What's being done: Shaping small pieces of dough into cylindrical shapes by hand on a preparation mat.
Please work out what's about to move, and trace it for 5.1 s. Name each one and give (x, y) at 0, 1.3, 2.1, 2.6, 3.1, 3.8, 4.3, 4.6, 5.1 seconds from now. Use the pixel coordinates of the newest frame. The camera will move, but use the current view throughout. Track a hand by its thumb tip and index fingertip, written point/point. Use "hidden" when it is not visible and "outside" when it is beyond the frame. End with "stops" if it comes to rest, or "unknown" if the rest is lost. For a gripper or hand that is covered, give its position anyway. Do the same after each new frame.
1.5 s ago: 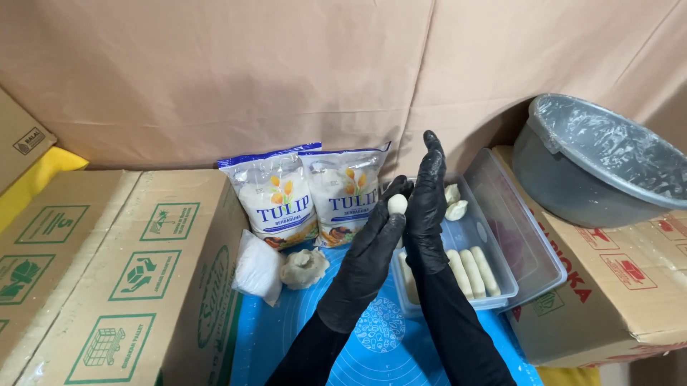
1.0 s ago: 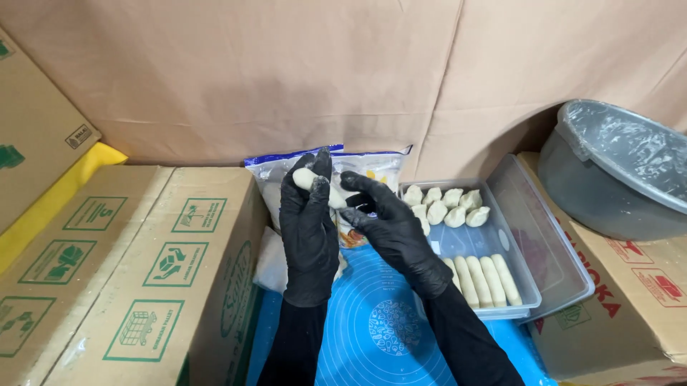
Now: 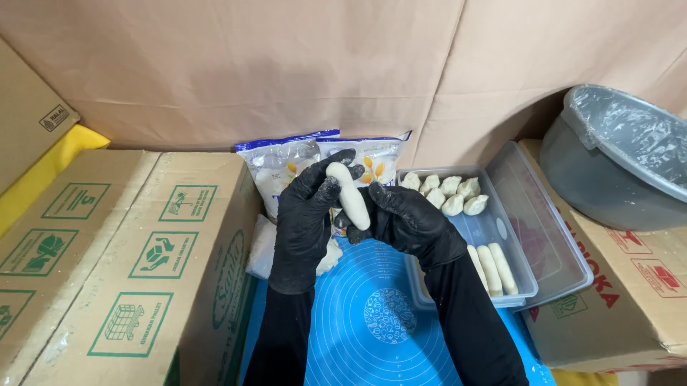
small white dough cylinder: (351, 196) (354, 188) (377, 209) (359, 194) (320, 181) (330, 190) (352, 197) (356, 196) (363, 195)
left hand: (334, 175)/(338, 152) (350, 179)/(347, 158) (385, 187)/(399, 178) (357, 177)/(367, 170) (301, 167)/(305, 153) (312, 169)/(320, 158) (324, 170)/(345, 157) (378, 201)/(374, 165) (371, 195)/(369, 168)
right hand: (359, 188)/(344, 195) (378, 170)/(373, 160) (381, 188)/(375, 169) (369, 214)/(358, 149) (344, 210)/(347, 180) (354, 205)/(367, 189) (433, 155)/(430, 133) (388, 215)/(384, 137) (358, 222)/(361, 146)

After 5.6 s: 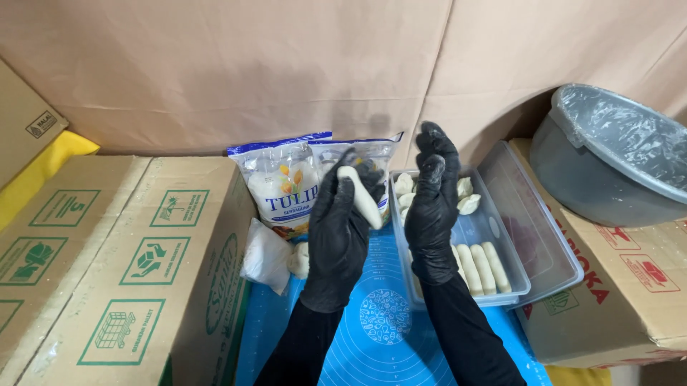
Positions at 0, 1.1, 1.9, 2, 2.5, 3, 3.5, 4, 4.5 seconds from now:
small white dough cylinder: (362, 196) (342, 226) (352, 308) (349, 307) (354, 299) stops
left hand: (348, 179)/(347, 154) (319, 227)/(313, 206) (315, 294)/(319, 274) (306, 295)/(319, 274) (309, 299)/(319, 280) (315, 298)/(320, 280) (321, 303)/(321, 277) (322, 301)/(323, 278) (343, 308)/(346, 281)
right hand: (426, 156)/(429, 126) (347, 235)/(349, 217) (348, 298)/(349, 264) (332, 314)/(351, 261) (334, 329)/(357, 272) (341, 329)/(350, 277) (372, 319)/(391, 281) (368, 321)/(385, 283) (360, 318)/(360, 276)

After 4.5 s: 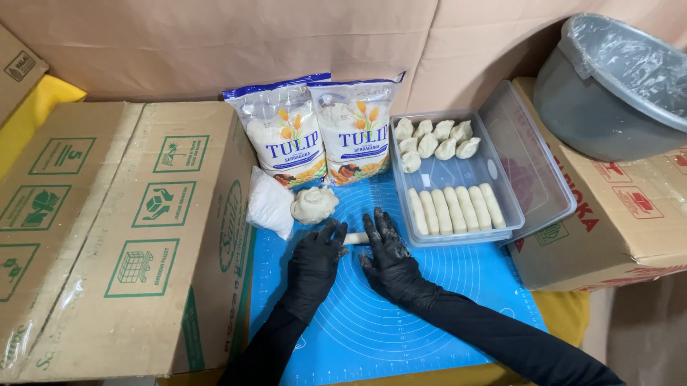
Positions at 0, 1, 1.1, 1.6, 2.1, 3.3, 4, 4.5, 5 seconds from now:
left hand: (346, 248)/(347, 223) (352, 259)/(348, 230) (352, 258)/(348, 225) (352, 258)/(347, 223) (355, 252)/(355, 230) (315, 235)/(314, 216) (330, 248)/(333, 229) (334, 248)/(331, 224) (361, 259)/(357, 225)
right hand: (361, 256)/(362, 218) (356, 259)/(353, 236) (357, 259)/(353, 233) (362, 252)/(360, 231) (367, 254)/(365, 231) (327, 257)/(338, 212) (373, 257)/(377, 225) (387, 248)/(379, 228) (364, 256)/(363, 235)

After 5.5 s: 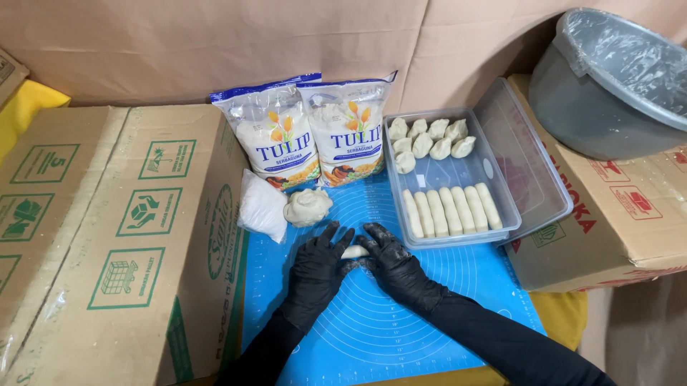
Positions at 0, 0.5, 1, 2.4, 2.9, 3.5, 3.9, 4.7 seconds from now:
left hand: (355, 259)/(351, 224) (360, 257)/(347, 223) (349, 264)/(347, 236) (294, 243)/(289, 227) (339, 258)/(334, 234) (341, 263)/(338, 244) (340, 259)/(339, 242) (344, 277)/(345, 252)
right hand: (364, 260)/(358, 234) (363, 260)/(356, 235) (369, 260)/(365, 237) (316, 309)/(322, 250) (354, 251)/(348, 229) (347, 267)/(346, 245) (352, 264)/(346, 246) (362, 275)/(351, 249)

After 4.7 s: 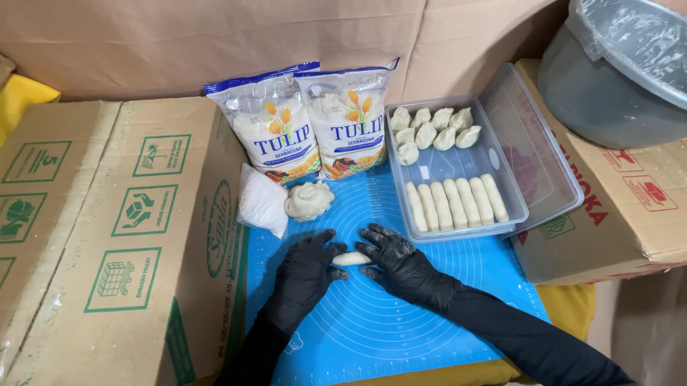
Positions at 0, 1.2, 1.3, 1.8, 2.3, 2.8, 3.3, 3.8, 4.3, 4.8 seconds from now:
left hand: (347, 272)/(348, 247) (344, 258)/(340, 233) (344, 258)/(341, 241) (348, 258)/(340, 239) (326, 254)/(327, 229) (326, 247)/(330, 225) (344, 252)/(339, 226) (350, 263)/(347, 234) (348, 260)/(343, 241) (353, 264)/(346, 234)
right hand: (365, 270)/(354, 244) (359, 258)/(354, 231) (364, 254)/(358, 235) (374, 256)/(372, 229) (393, 257)/(384, 230) (384, 255)/(379, 227) (365, 257)/(359, 228) (363, 259)/(358, 233) (366, 254)/(363, 239) (358, 260)/(353, 242)

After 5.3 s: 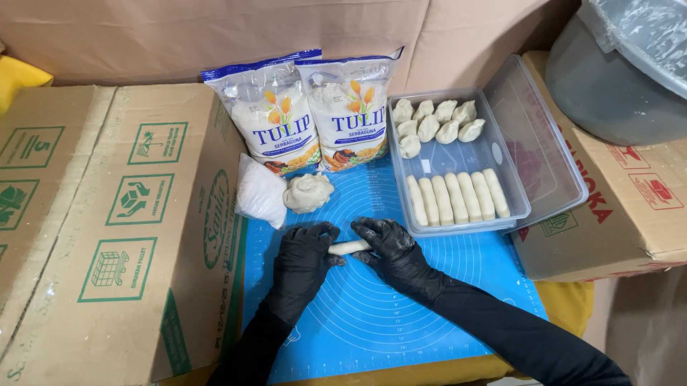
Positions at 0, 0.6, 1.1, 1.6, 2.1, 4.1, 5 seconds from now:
left hand: (346, 256)/(341, 235) (339, 253)/(329, 240) (337, 248)/(328, 246) (326, 240)/(320, 239) (329, 238)/(320, 234) (323, 309)/(322, 272) (357, 265)/(341, 232)
right hand: (355, 251)/(351, 225) (382, 247)/(374, 217) (384, 243)/(380, 215) (390, 243)/(374, 215) (380, 241)/(374, 226) (374, 251)/(359, 234) (358, 255)/(350, 229)

